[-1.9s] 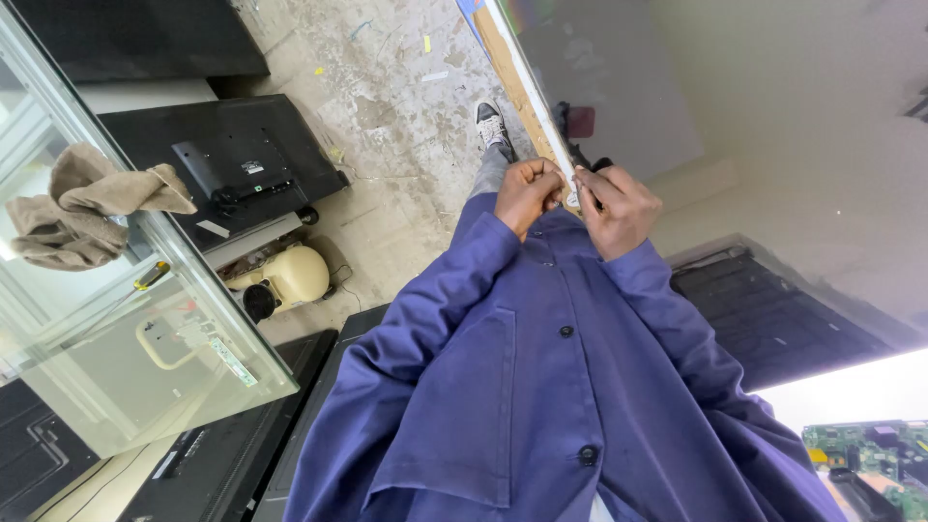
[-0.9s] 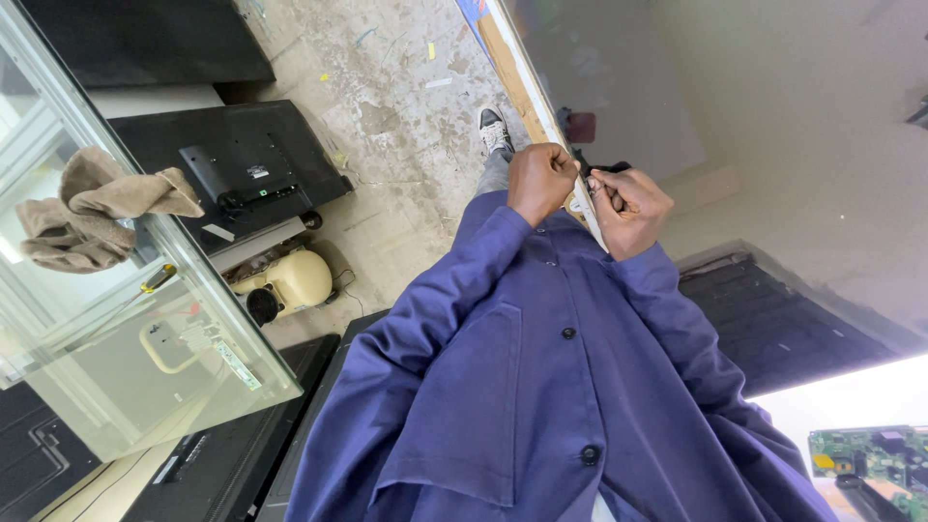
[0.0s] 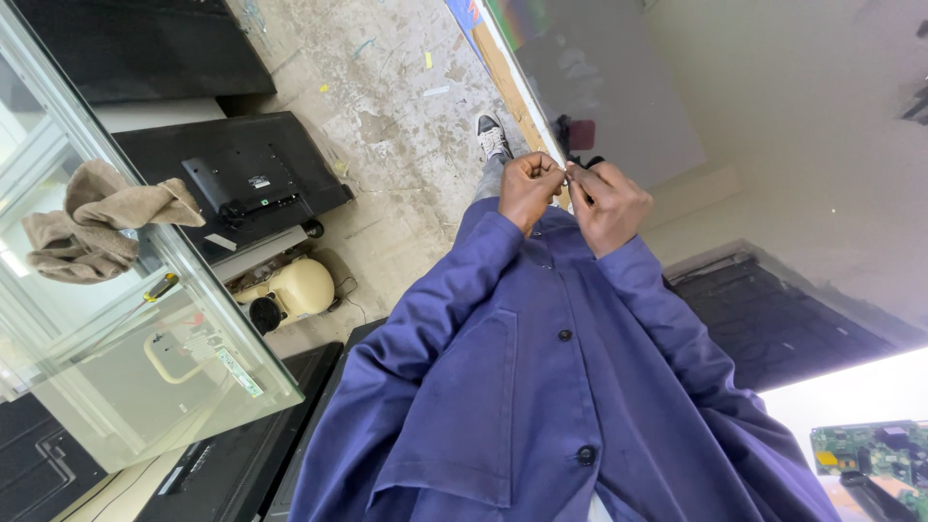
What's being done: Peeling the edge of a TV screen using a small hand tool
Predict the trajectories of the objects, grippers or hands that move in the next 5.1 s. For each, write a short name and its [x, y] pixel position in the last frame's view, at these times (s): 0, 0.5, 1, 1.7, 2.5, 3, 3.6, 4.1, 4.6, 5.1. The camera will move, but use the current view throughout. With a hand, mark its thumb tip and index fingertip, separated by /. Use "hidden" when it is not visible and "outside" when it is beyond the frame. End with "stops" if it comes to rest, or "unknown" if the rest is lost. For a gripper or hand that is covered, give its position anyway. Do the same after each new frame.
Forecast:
small thin hand tool: [568, 173] [560, 178] [568, 184] [573, 180] [547, 200] [543, 191] [557, 193] [576, 182] stops
left hand: [560, 173]/[560, 178] [554, 156]/[560, 171] [565, 164]/[563, 172] [558, 166]/[556, 172] [540, 168]/[535, 190] [521, 164]/[527, 182] [524, 183]/[532, 173] [571, 163]/[558, 163] [553, 150]/[561, 168] [550, 153]/[561, 166]
right hand: [579, 171]/[571, 169] [571, 179]/[561, 176] [576, 189]/[569, 184] [580, 185]/[574, 176] [549, 197]/[566, 223] [539, 204]/[543, 175] [558, 196]/[554, 190] [580, 186]/[573, 179] stops

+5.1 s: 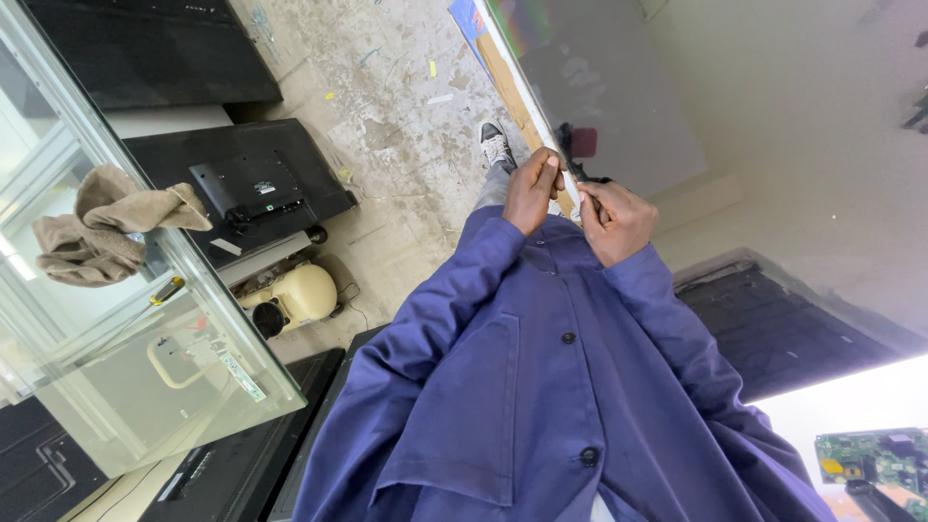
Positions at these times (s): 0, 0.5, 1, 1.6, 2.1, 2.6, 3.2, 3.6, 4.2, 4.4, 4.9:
small thin hand tool: [577, 186] [580, 197] [580, 182] [563, 163] [574, 161] [578, 161] [579, 162] [578, 164] [565, 164] [558, 160] [574, 155]
right hand: [582, 189]/[576, 183] [582, 204]/[579, 200] [584, 188]/[580, 180] [567, 167]/[567, 158] [583, 167]/[576, 158] [588, 165]/[581, 156] [588, 165]/[579, 155] [587, 165]/[579, 158] [565, 164]/[568, 156] [561, 157]/[564, 156] [580, 156]/[579, 150]

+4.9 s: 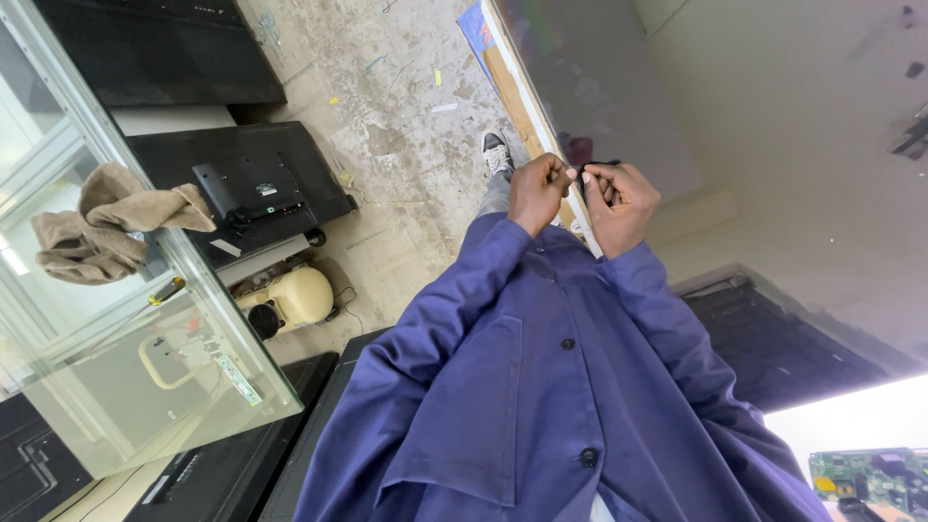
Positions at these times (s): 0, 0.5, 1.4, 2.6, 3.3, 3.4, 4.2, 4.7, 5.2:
small thin hand tool: [583, 171] [584, 172] [567, 170] [584, 165] [585, 166] [583, 166] [564, 166] [573, 165] [579, 162]
left hand: [574, 170]/[567, 182] [567, 170]/[559, 180] [550, 175]/[552, 186] [563, 164]/[565, 178] [563, 169]/[561, 176] [563, 170]/[561, 176] [558, 167]/[557, 176] [559, 154]/[562, 165] [563, 152]/[562, 171]
right hand: [589, 173]/[588, 167] [592, 173]/[589, 167] [573, 168]/[570, 170] [591, 163]/[588, 159] [591, 165]/[589, 160] [589, 166]/[589, 159] [570, 166]/[565, 164] [579, 166]/[578, 164] [586, 162]/[586, 158]

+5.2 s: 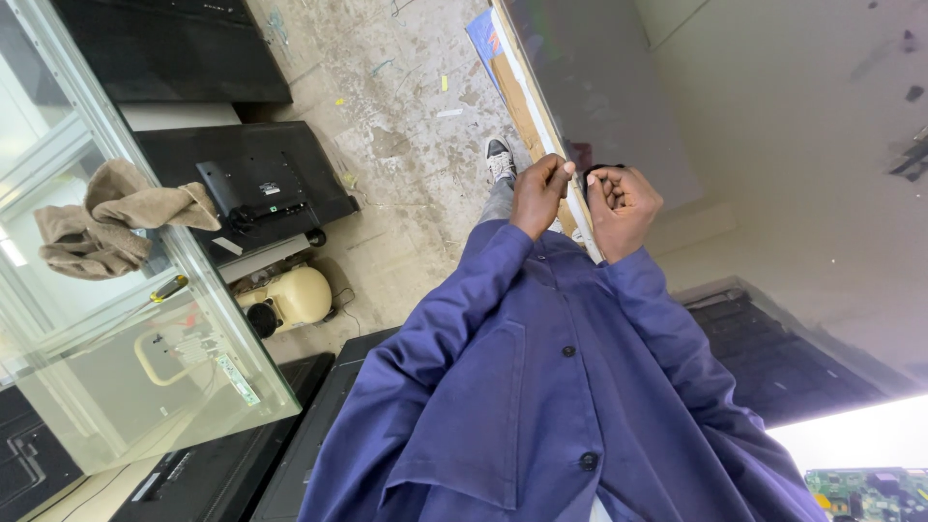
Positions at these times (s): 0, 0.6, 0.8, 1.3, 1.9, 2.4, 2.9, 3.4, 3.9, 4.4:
left hand: [571, 164]/[569, 182] [568, 165]/[569, 180] [563, 161]/[568, 178] [569, 169]/[562, 182] [549, 175]/[552, 185] [572, 168]/[562, 168] [562, 158]/[566, 174] [562, 155]/[564, 173] [565, 161]/[565, 176] [572, 158]/[561, 173]

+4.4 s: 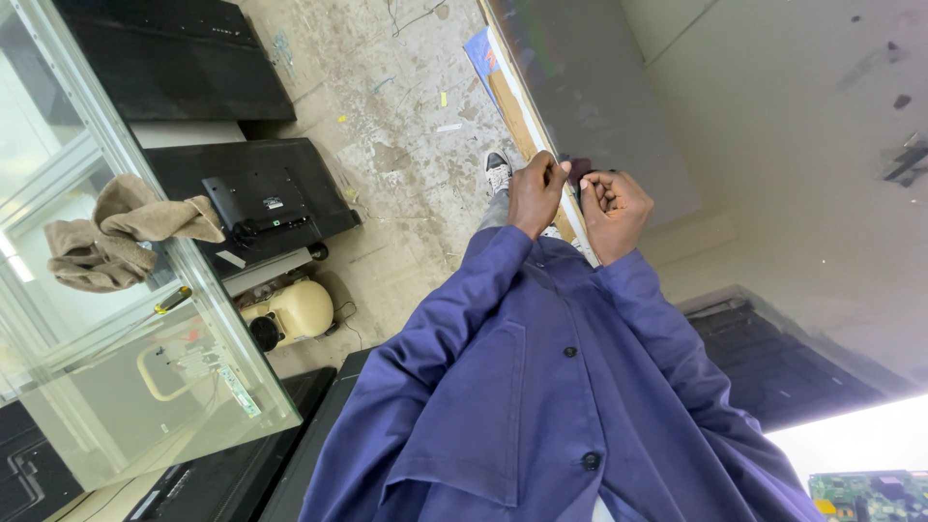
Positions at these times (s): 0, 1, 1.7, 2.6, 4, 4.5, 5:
small thin hand tool: [581, 181] [555, 169] hidden [556, 176] [547, 160] [546, 157] [550, 148]
left hand: [566, 165]/[556, 179] [548, 176]/[547, 187] [542, 150]/[537, 164] [560, 158]/[543, 165] [544, 169]/[542, 173] [553, 159]/[552, 163] [547, 165]/[549, 168]
right hand: [587, 180]/[587, 176] [560, 165]/[556, 169] [537, 203]/[566, 224] [558, 176]/[566, 198] [552, 155]/[549, 156] [555, 155]/[550, 158] [553, 150]/[551, 141]

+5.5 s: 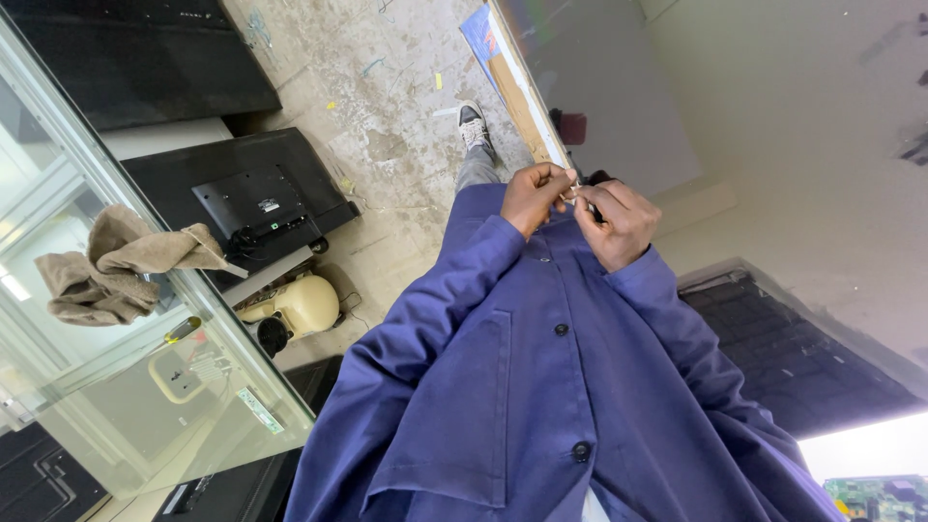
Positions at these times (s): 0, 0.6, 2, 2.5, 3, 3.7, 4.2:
small thin hand tool: [576, 191] [576, 177] [574, 172] [586, 173] [586, 172] [586, 173] [579, 172]
left hand: [575, 176]/[573, 185] [568, 190]/[569, 194] [555, 179]/[556, 192] [554, 167]/[547, 165] [569, 167]/[565, 173] [569, 166]/[560, 177] [559, 176]/[561, 182]
right hand: [585, 190]/[578, 193] [577, 181]/[576, 174] [572, 173]/[578, 167] [591, 175]/[589, 167] [593, 174]/[590, 166] [593, 173]/[589, 165] [581, 174]/[581, 165]

